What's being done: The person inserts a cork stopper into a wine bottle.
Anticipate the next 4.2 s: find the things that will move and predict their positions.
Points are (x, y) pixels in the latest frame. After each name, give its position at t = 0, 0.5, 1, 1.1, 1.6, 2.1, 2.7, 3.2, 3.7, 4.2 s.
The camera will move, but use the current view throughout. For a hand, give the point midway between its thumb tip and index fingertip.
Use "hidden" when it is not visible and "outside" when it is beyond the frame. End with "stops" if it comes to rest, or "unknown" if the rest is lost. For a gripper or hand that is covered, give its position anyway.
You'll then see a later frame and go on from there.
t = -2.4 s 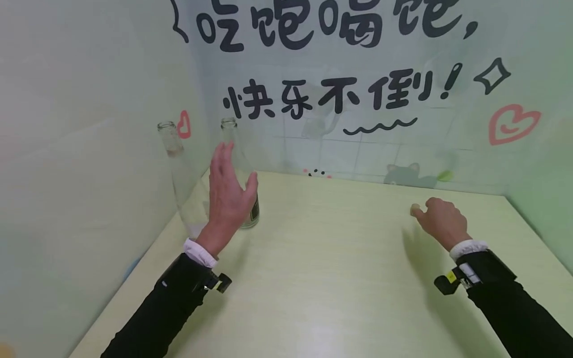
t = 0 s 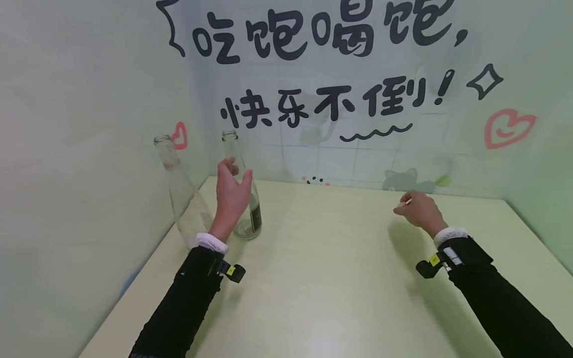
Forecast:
clear glass bottle with black label: (242, 187) (256, 191) (273, 193) (277, 194) (299, 204) (318, 218) (338, 237) (351, 253) (354, 258) (354, 259)
tan cork stopper: (403, 205) (401, 198) (393, 188) (392, 186) (394, 187) (399, 194) (404, 192) (408, 186) (405, 178) (387, 172)
left hand: (240, 165) (257, 168) (274, 171) (279, 172) (300, 180) (321, 194) (342, 214) (356, 229) (359, 235) (360, 236)
right hand: (390, 207) (389, 200) (381, 190) (379, 188) (381, 187) (385, 195) (390, 193) (392, 188) (388, 180) (371, 173)

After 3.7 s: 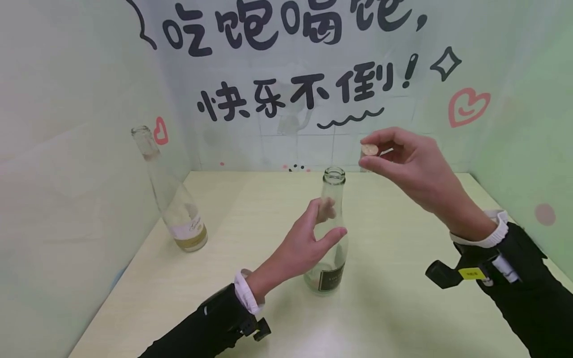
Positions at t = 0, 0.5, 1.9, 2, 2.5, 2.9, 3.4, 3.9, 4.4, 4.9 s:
tan cork stopper: (369, 152) (350, 146) (337, 163) stops
right hand: (355, 157) (338, 150) (326, 166) (326, 167) (327, 168) stops

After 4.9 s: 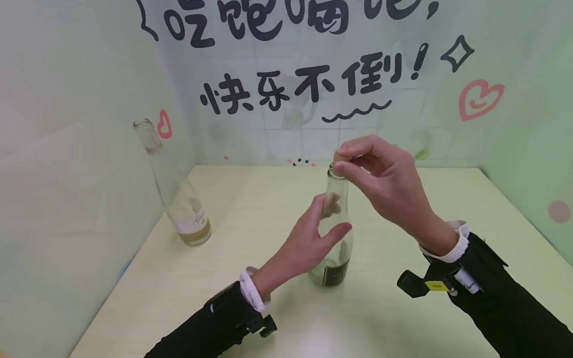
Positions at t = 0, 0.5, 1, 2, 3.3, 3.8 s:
clear glass bottle with black label: (333, 229) (332, 228) (335, 229) (332, 231) (352, 218) (373, 207)
tan cork stopper: (340, 158) (339, 158) (341, 159) (340, 160) (364, 149) (390, 139)
left hand: (338, 208) (338, 208) (340, 208) (306, 203) (269, 217) (262, 232)
right hand: (334, 167) (333, 166) (335, 166) (328, 213) (341, 220) (362, 208)

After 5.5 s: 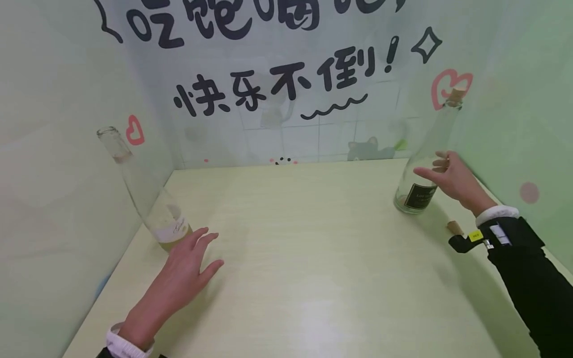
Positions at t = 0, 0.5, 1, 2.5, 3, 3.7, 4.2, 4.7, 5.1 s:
clear glass bottle with black label: (427, 164) (440, 159) stops
tan cork stopper: (457, 95) (473, 94) stops
left hand: (219, 246) (220, 253) (215, 250) (141, 225) (125, 213) (131, 203) (140, 195) (149, 192) (152, 188)
right hand: (420, 162) (431, 155) (435, 152) (432, 220) (440, 225) (423, 229) (399, 223) (386, 214) (386, 208)

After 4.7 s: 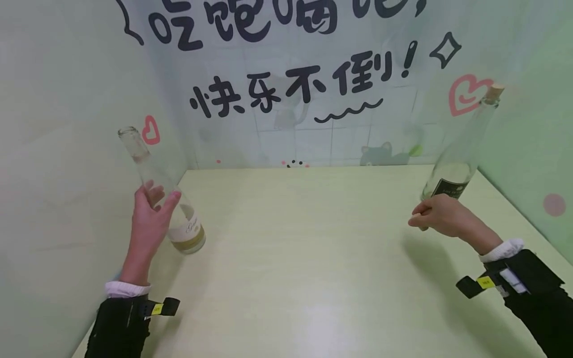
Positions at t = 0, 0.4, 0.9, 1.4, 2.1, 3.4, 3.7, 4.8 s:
clear glass bottle with white and gold label: (167, 196) (169, 193) (181, 194) (207, 198) (246, 202) (294, 222) (304, 227) (329, 250)
tan cork stopper: hidden hidden hidden hidden (409, 204) (414, 196) (413, 196) (396, 152)
left hand: (164, 185) (167, 182) (182, 184) (211, 190) (251, 197) (298, 220) (307, 225) (332, 248)
right hand: (400, 220) (399, 213) (399, 207) (396, 209) (393, 208) (397, 199) (397, 198) (379, 157)

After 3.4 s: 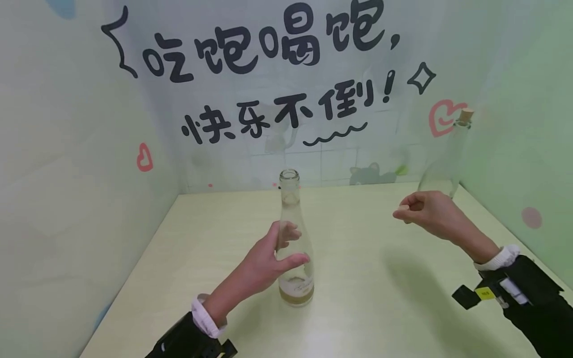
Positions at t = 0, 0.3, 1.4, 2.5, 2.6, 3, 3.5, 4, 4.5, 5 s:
clear glass bottle with white and gold label: (294, 243) (304, 247) (331, 268) stops
tan cork stopper: (404, 209) (403, 210) (387, 171) (349, 169) (346, 173) (343, 177) (340, 182) (340, 189) stops
left hand: (297, 240) (307, 245) (334, 266) stops
right hand: (389, 213) (389, 212) (372, 177) (335, 174) (333, 177) (330, 181) (327, 184) (326, 192) (330, 194) (330, 196)

